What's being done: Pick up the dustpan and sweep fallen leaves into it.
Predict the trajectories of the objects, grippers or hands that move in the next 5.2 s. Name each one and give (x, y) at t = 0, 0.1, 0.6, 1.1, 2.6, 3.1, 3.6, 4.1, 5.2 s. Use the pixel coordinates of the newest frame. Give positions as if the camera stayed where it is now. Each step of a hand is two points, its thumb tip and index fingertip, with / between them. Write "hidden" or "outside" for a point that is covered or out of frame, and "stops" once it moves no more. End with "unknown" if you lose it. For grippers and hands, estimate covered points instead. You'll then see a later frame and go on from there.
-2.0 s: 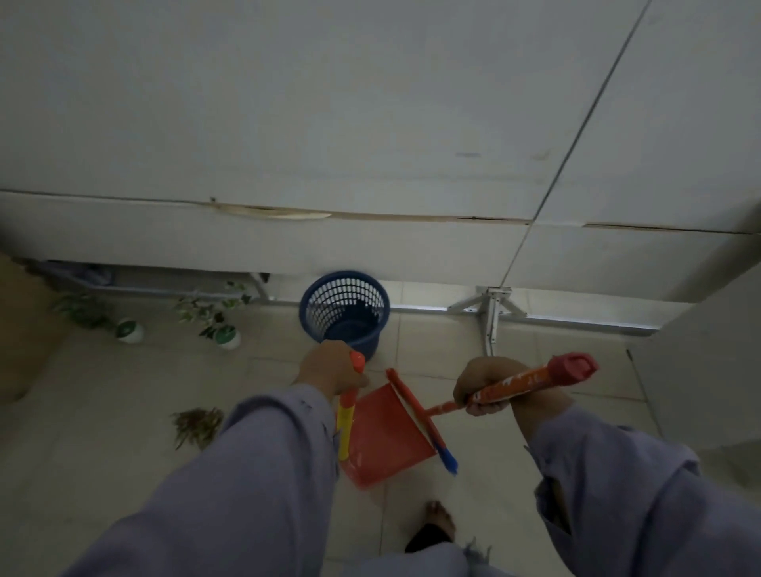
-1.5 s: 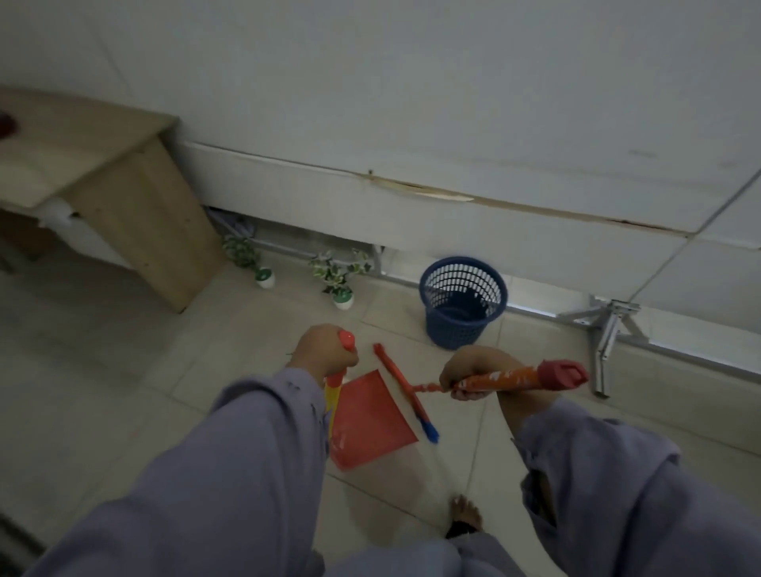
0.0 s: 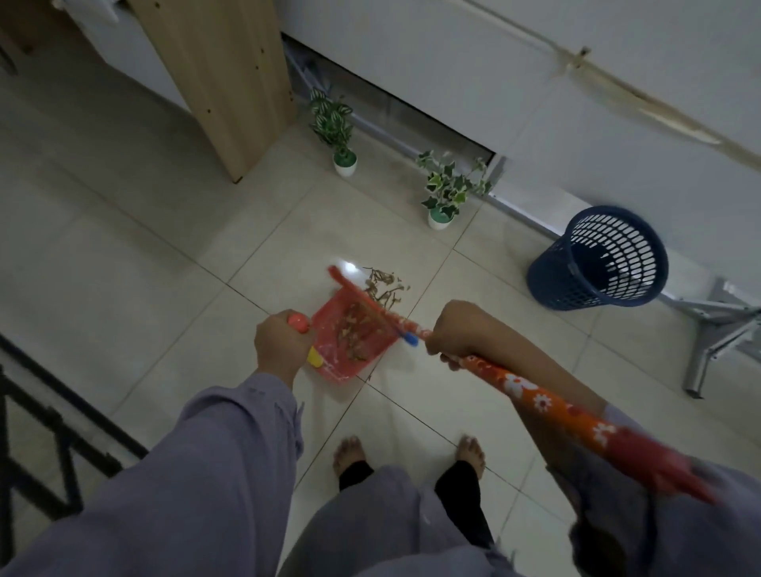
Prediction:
red dustpan with yellow handle: (347, 335) (347, 333) (339, 335) (346, 317) (338, 269) (340, 265) (324, 282) (277, 373) (300, 361)
orange floral broom: (434, 338) (427, 329) (422, 339) (421, 337) (424, 280) (425, 256) (421, 282) (395, 346) (388, 343)
pile of dry leaves: (363, 315) (361, 318) (348, 329) (349, 322) (330, 293) (330, 294) (323, 295) (287, 361) (316, 348)
left hand: (311, 333)/(309, 327) (308, 336)/(307, 329) (307, 326)/(304, 320) (316, 307)/(313, 299) (305, 266)/(300, 261) (310, 267)/(304, 264) (287, 274)/(282, 265) (244, 359)/(245, 347) (257, 363)/(254, 352)
right hand: (429, 347)/(442, 352) (427, 335)/(434, 341) (415, 347)/(424, 349) (421, 342)/(425, 345) (414, 273)/(416, 274) (423, 260)/(426, 260) (412, 287)/(422, 289) (390, 352)/(398, 350) (381, 340)/(380, 340)

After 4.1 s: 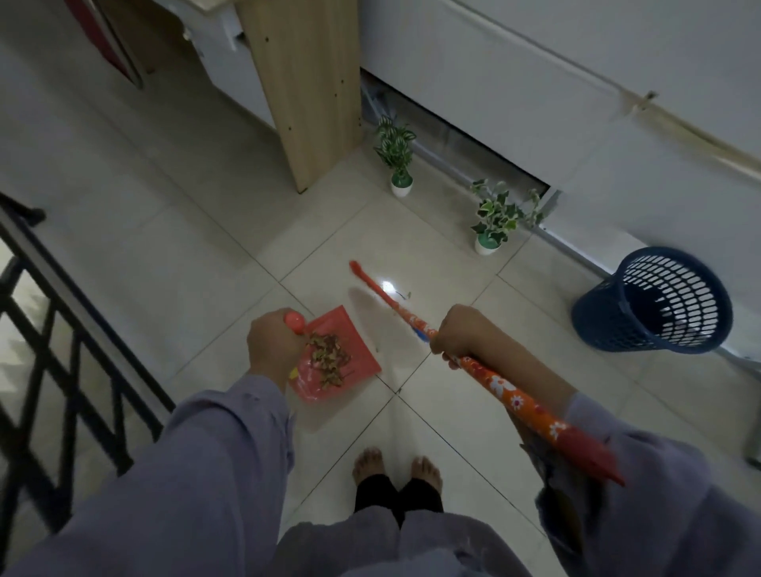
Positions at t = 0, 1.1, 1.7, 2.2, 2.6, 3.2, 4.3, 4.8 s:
red dustpan with yellow handle: (329, 355) (348, 350) (361, 328) (339, 326) (325, 328) (323, 331) (283, 362) (295, 407)
orange floral broom: (442, 343) (433, 343) (434, 327) (432, 322) (408, 336) (396, 330) (353, 361) (413, 370)
pile of dry leaves: (326, 359) (346, 352) (356, 333) (336, 332) (318, 333) (317, 337) (279, 367) (289, 417)
left hand: (303, 337)/(305, 326) (311, 345)/(309, 336) (325, 326)/(323, 318) (301, 310)/(299, 301) (292, 321)/(291, 312) (284, 335)/(284, 324) (243, 357)/(242, 346) (246, 411)/(246, 397)
right hand: (437, 348)/(444, 347) (427, 340)/(425, 340) (431, 332)/(436, 333) (425, 328)/(432, 329) (403, 342)/(411, 340) (392, 337)/(397, 334) (344, 367)/(354, 365) (405, 380)/(415, 377)

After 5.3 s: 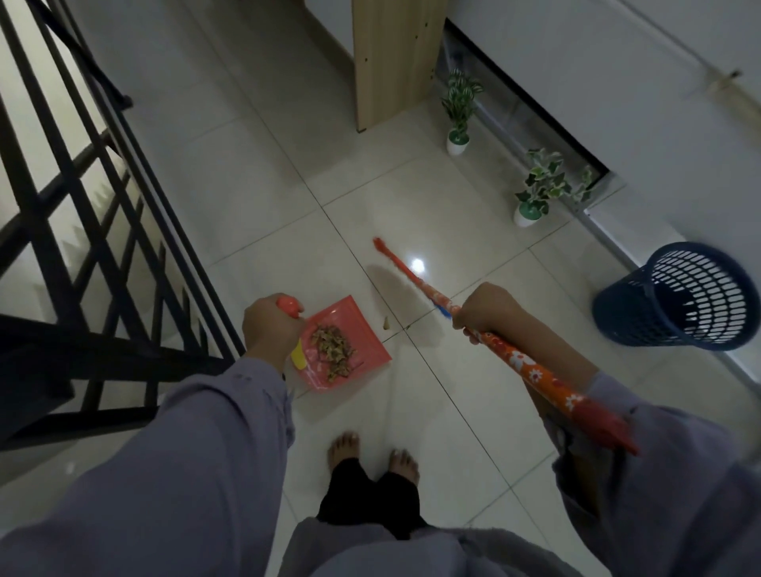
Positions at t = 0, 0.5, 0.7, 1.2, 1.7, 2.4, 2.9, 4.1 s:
red dustpan with yellow handle: (339, 345) (345, 354) (347, 347) (363, 332) (369, 308) (392, 302) (401, 303) (370, 311)
orange floral broom: (461, 318) (432, 361) (446, 341) (465, 345) (513, 317) (484, 325) (492, 320) (452, 333)
pile of dry leaves: (333, 351) (339, 359) (341, 352) (356, 336) (367, 311) (389, 304) (398, 306) (370, 310)
left hand: (298, 323)/(304, 311) (306, 339)/(310, 328) (309, 336)/(309, 327) (326, 317)/(329, 306) (325, 285)/(331, 273) (356, 285)/(360, 275) (365, 293)/(368, 284) (333, 297)/(334, 285)
right hand: (456, 325)/(468, 326) (425, 367)/(434, 371) (438, 349)/(446, 350) (459, 351)/(467, 354) (503, 321)/(513, 328) (475, 329)/(482, 331) (486, 324)/(490, 325) (443, 339)/(448, 340)

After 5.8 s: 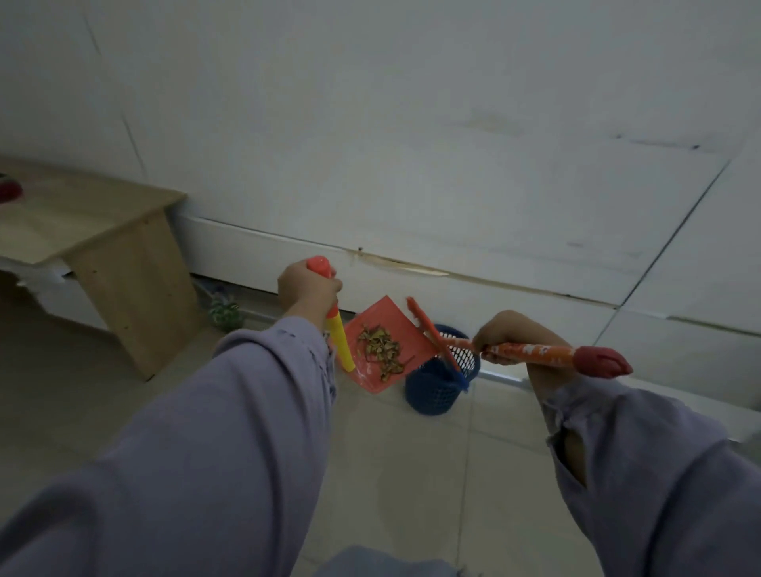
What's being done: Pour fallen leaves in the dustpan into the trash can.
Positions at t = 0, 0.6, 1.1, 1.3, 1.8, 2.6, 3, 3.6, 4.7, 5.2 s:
red dustpan with yellow handle: (382, 345) (466, 311) (472, 306) (465, 305) (469, 300) (471, 298) (478, 301) (473, 304) (413, 422) (413, 420)
orange floral broom: (483, 347) (582, 353) (568, 370) (562, 377) (566, 389) (560, 399) (567, 402) (576, 409) (498, 422) (485, 444)
pile of dry leaves: (380, 350) (458, 315) hidden hidden hidden hidden hidden hidden hidden hidden
left hand: (342, 283)/(335, 276) (452, 274)/(454, 265) (469, 290)/(473, 291) (473, 295)/(473, 296) (491, 314)/(496, 310) (481, 328)/(487, 331) (478, 330)/(488, 333) (456, 277)/(460, 267) (399, 397)/(396, 393) (402, 398)/(395, 398)
right hand: (484, 356)/(481, 360) (580, 359)/(581, 354) (564, 371)/(569, 376) (557, 382)/(563, 381) (559, 390)/(567, 392) (552, 401)/(561, 403) (561, 405)/(572, 408) (568, 407)/(557, 393) (498, 427)/(498, 429) (482, 448)/(489, 452)

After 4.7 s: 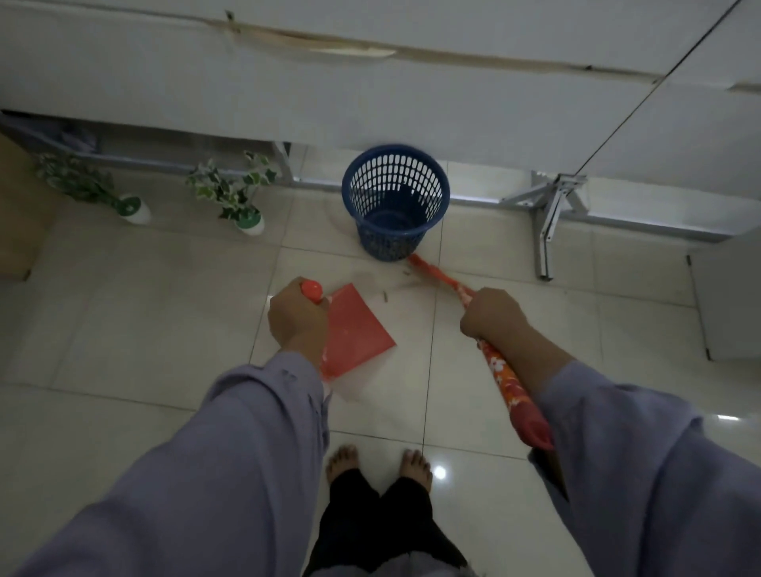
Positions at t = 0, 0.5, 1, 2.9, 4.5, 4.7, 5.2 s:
red dustpan with yellow handle: (350, 331) (351, 325) (343, 331) (473, 75) (640, 40) (710, 46) (675, 118)
orange floral broom: (476, 312) (456, 358) (423, 359) (634, 271) outside outside outside
left hand: (324, 300)/(319, 293) (330, 297)/(320, 298) (316, 314)/(305, 315) outside outside outside outside
right hand: (475, 321)/(475, 319) (452, 366)/(462, 367) (420, 361)/(425, 365) (630, 262)/(608, 252) outside outside outside

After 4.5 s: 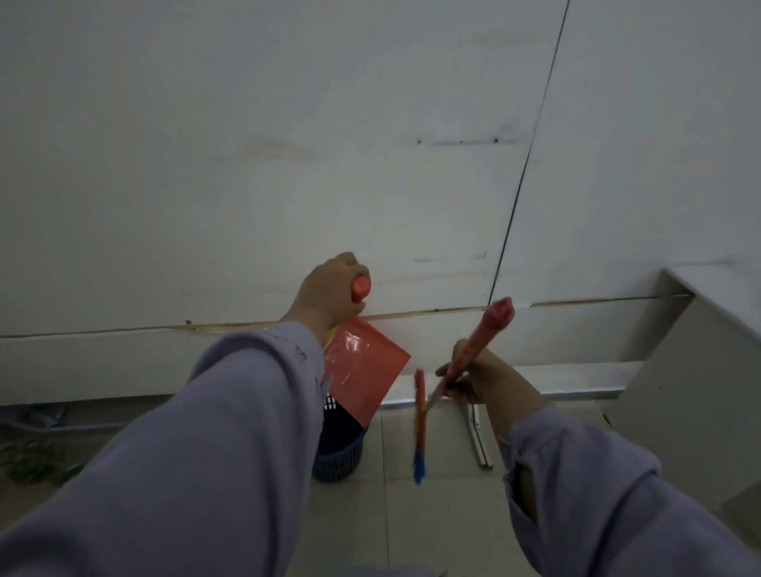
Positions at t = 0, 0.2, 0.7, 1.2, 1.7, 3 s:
red dustpan with yellow handle: (360, 366) (388, 367) (424, 379) (421, 359) (424, 336) (404, 341)
orange floral broom: (447, 381) (454, 341) (461, 307) (461, 293) (443, 293) (419, 305)
left hand: (360, 306)/(364, 289) (387, 288)/(389, 263) (422, 306)/(428, 286) (434, 305)/(437, 293) (422, 311)/(426, 303) (406, 314)/(394, 303)
right hand: (459, 335)/(444, 363) (470, 321)/(452, 327) (453, 294)/(455, 298) (453, 282)/(461, 294) (436, 288)/(443, 297) (412, 311)/(425, 314)

